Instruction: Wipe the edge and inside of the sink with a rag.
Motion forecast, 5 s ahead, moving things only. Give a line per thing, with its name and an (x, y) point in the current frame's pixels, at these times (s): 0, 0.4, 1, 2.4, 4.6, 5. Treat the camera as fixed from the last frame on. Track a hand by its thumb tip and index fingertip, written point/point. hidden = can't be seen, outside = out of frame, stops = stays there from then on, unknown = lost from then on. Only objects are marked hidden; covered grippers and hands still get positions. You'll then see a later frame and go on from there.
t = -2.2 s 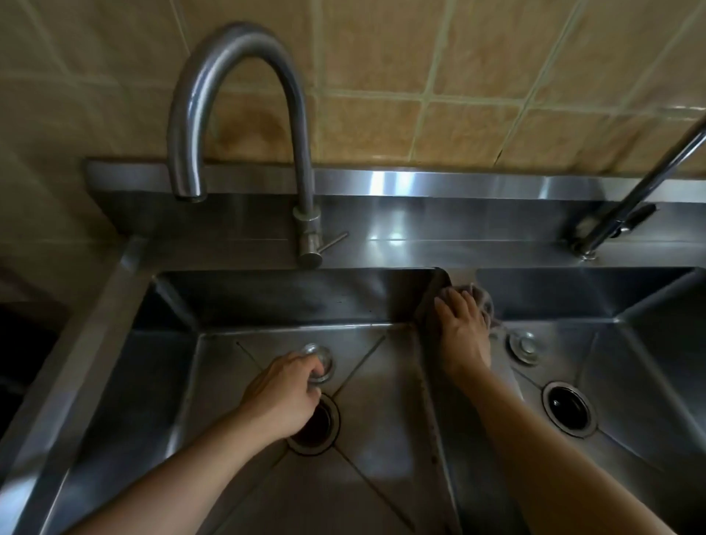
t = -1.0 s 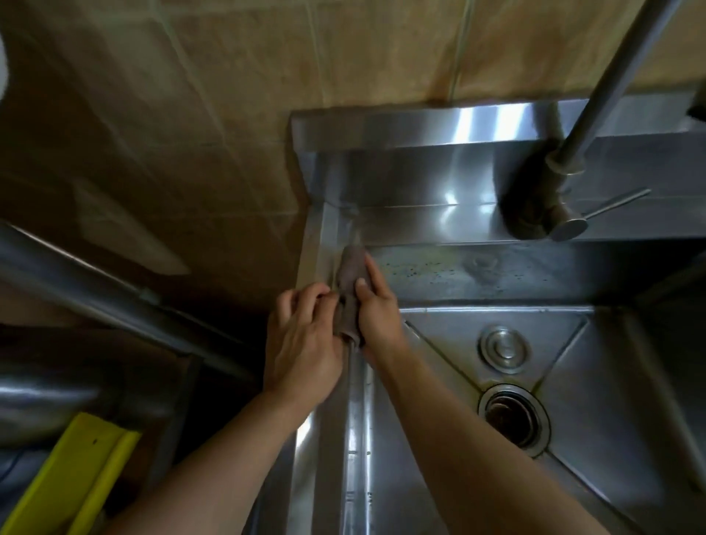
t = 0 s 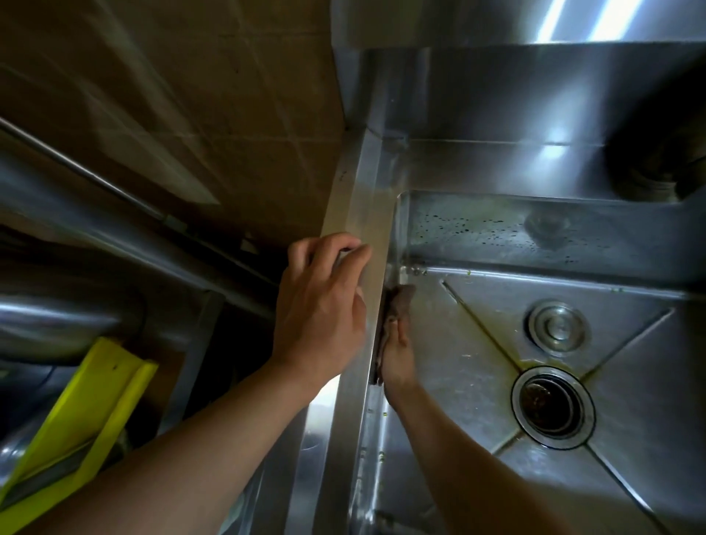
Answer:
gray-brown rag: (393, 320) (377, 362) (378, 377) (373, 435) outside outside
left hand: (350, 290)/(362, 252) (336, 307)/(360, 278) (333, 406)/(352, 359) (316, 518)/(342, 451) outside outside/(315, 534)
right hand: (394, 317)/(399, 292) (370, 356)/(374, 316) (374, 376)/(375, 346) (366, 434)/(356, 414) (363, 534)/(344, 532) outside

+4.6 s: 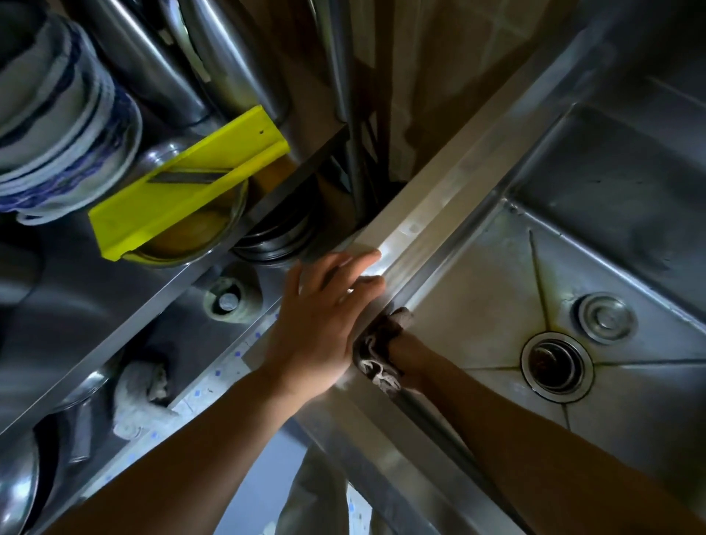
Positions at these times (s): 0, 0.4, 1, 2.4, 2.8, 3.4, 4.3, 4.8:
gray-brown rag: (381, 351) (386, 356) (404, 380) (480, 453) (548, 512) outside outside outside
left hand: (366, 302)/(377, 286) (358, 309)/(380, 284) (359, 309)/(381, 284) (450, 387)/(445, 386) (533, 444)/(517, 436) (533, 450)/(514, 448) outside outside
right hand: (375, 341)/(369, 327) (368, 362)/(358, 365) (397, 398)/(393, 387) (476, 467)/(457, 435) (541, 524)/(510, 472) outside outside outside

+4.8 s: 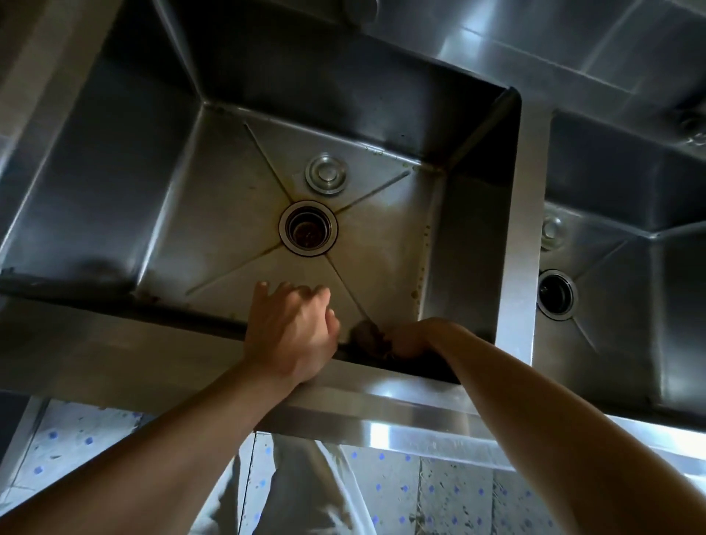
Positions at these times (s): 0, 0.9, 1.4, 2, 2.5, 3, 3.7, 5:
gray-brown rag: (373, 342) (425, 273) (447, 261) (437, 305) (449, 341) (433, 334) (425, 316) (466, 242)
left hand: (327, 307)/(321, 312) (343, 265)/(352, 243) (434, 242)/(453, 225) (429, 290)/(445, 271) (448, 323)/(444, 311) (442, 322)/(431, 320) (438, 284)/(424, 292) (465, 237)/(479, 221)
right hand: (389, 352)/(383, 344) (444, 290)/(442, 273) (462, 259)/(482, 235) (532, 274)/(547, 245) (525, 278)/(550, 247) (523, 279)/(548, 249) (526, 278)/(548, 247) (525, 216)/(547, 185)

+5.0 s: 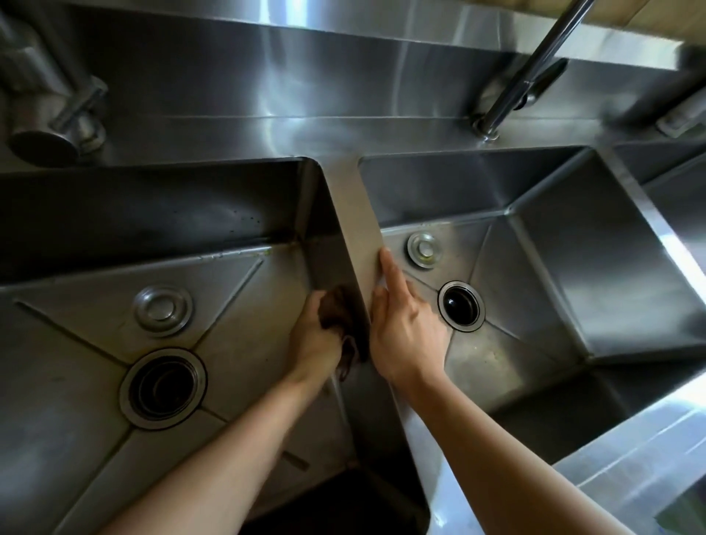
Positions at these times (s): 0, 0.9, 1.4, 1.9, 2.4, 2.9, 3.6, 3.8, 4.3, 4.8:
gray-brown rag: (342, 325) (332, 303) (330, 243) (320, 278) (309, 201) (310, 263) (303, 254) (302, 257) (319, 333) (331, 411)
left hand: (340, 320)/(345, 298) (329, 295)/(335, 273) (329, 243)/(331, 215) (309, 255)/(311, 254) (312, 206)/(311, 182) (305, 256)/(301, 242) (290, 233)/(285, 232) (297, 244)/(293, 240) (316, 329)/(317, 313) (339, 401)/(341, 381)
right hand: (378, 287)/(383, 244) (377, 283)/(382, 242) (337, 198)/(342, 167) (344, 197)/(344, 164) (340, 199)/(342, 162) (344, 194)/(340, 165) (345, 194)/(342, 167) (345, 193)/(342, 167) (347, 190)/(345, 170) (368, 276)/(369, 255)

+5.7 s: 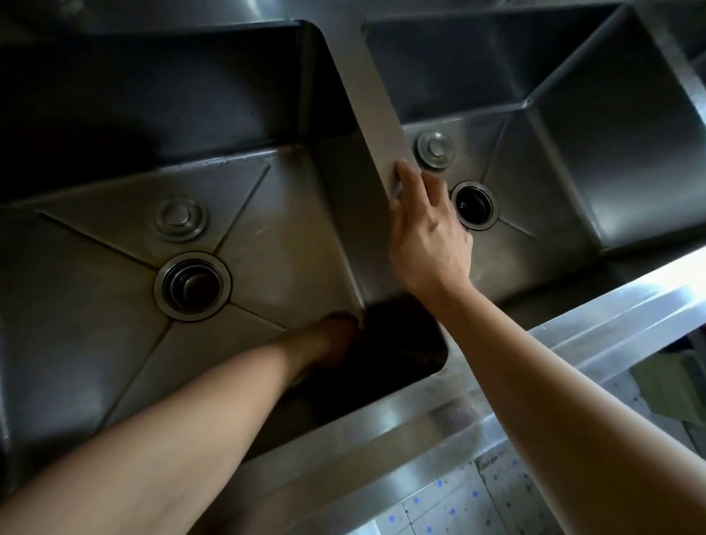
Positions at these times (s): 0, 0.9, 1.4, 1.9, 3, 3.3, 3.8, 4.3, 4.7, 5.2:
gray-brown rag: (341, 336) (283, 374) (279, 369) (328, 361) (32, 503) (15, 502) outside outside outside outside
left hand: (360, 347)/(357, 331) (244, 360)/(262, 337) (132, 406)/(136, 377) (78, 438)/(99, 408) outside outside outside outside outside outside
right hand: (393, 199)/(401, 161) (285, 314)/(275, 279) (276, 375)/(278, 368) (308, 349)/(310, 338) (13, 512)/(12, 475) outside/(9, 480) outside outside outside outside

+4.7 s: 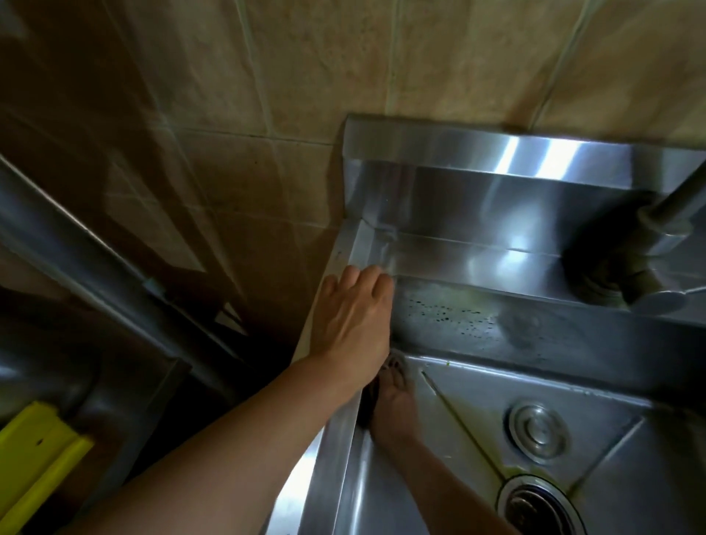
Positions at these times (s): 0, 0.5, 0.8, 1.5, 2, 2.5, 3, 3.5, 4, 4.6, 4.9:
gray-brown rag: (377, 386) (392, 336) (397, 304) (411, 300) (512, 348) (458, 340) (416, 343) (491, 365) (407, 350) (467, 313) (577, 338)
left hand: (373, 310)/(393, 267) (373, 308)/(387, 265) (376, 293)/(388, 255) (388, 298)/(397, 274) (381, 297)/(401, 267) (384, 300)/(397, 270) (384, 294)/(398, 270) (381, 297)/(400, 269) (386, 292)/(401, 264) (381, 295)/(393, 268) (380, 299)/(397, 263)
right hand: (381, 384)/(383, 352) (400, 332)/(396, 330) (401, 293)/(407, 295) (390, 301)/(396, 302) (520, 336)/(525, 332) (459, 329)/(469, 332) (402, 334)/(406, 332) (501, 354)/(514, 356) (389, 337)/(390, 341) (476, 304)/(483, 302) (596, 320)/(606, 320)

